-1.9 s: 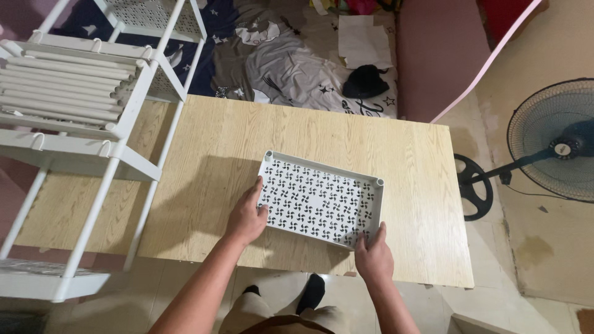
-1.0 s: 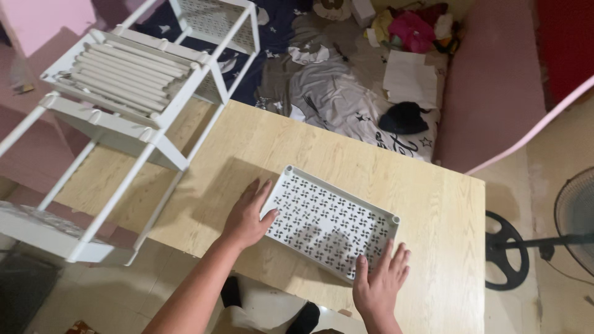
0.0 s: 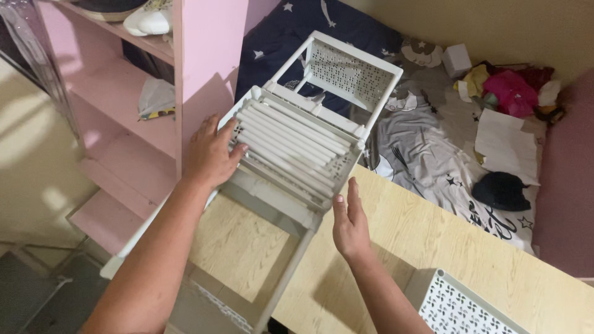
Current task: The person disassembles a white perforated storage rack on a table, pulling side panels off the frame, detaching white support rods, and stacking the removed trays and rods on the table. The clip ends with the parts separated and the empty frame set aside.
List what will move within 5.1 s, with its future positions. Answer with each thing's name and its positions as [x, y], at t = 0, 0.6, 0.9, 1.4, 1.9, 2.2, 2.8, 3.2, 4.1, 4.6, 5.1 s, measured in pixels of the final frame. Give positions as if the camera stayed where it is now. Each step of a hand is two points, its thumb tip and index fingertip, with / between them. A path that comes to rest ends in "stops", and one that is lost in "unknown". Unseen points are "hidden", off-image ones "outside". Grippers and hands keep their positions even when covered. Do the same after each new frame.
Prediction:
white tray holding support rods: [288, 148] [289, 152] [307, 164] [431, 248] outside outside outside outside outside [481, 331] outside
left hand: [245, 145]/[233, 118] [236, 138]/[227, 122] [249, 153]/[239, 133] [355, 230]/[349, 204] [419, 333]/[419, 305] outside/[425, 320] outside/[404, 303] [408, 328]/[398, 296] [404, 316]/[400, 294] outside/[395, 307] [425, 309]/[427, 270]
right hand: [340, 196]/[354, 181] [364, 194]/[356, 179] [389, 213]/[372, 192] [524, 331]/[492, 287] outside outside outside outside outside outside outside

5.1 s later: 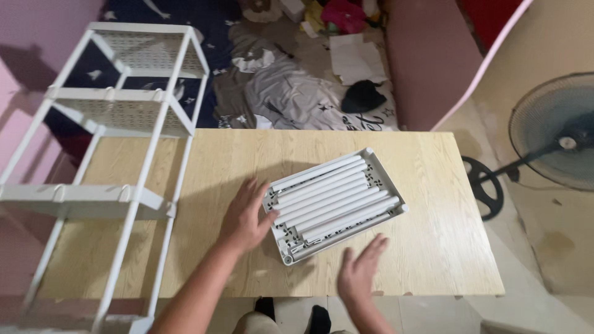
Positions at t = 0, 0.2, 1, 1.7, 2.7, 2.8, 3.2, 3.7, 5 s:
white tray holding support rods: [332, 204] [334, 206] [332, 209] [331, 211] [393, 187] [397, 184] [416, 174] [428, 162] [453, 150]
left hand: [277, 211]/[265, 181] [290, 188]/[291, 162] [295, 189]/[305, 175] [293, 192]/[307, 176] [375, 206]/[368, 180] [384, 205]/[374, 182] [410, 194]/[398, 170] [433, 182]/[418, 158] [334, 190]/[312, 163]
right hand: [348, 246]/[383, 234] [310, 250]/[351, 233] [320, 247]/[350, 225] [315, 249]/[350, 240] [451, 224]/[482, 201] [455, 227]/[480, 204] [475, 217]/[490, 195] [492, 198]/[501, 177] [399, 203]/[421, 175]

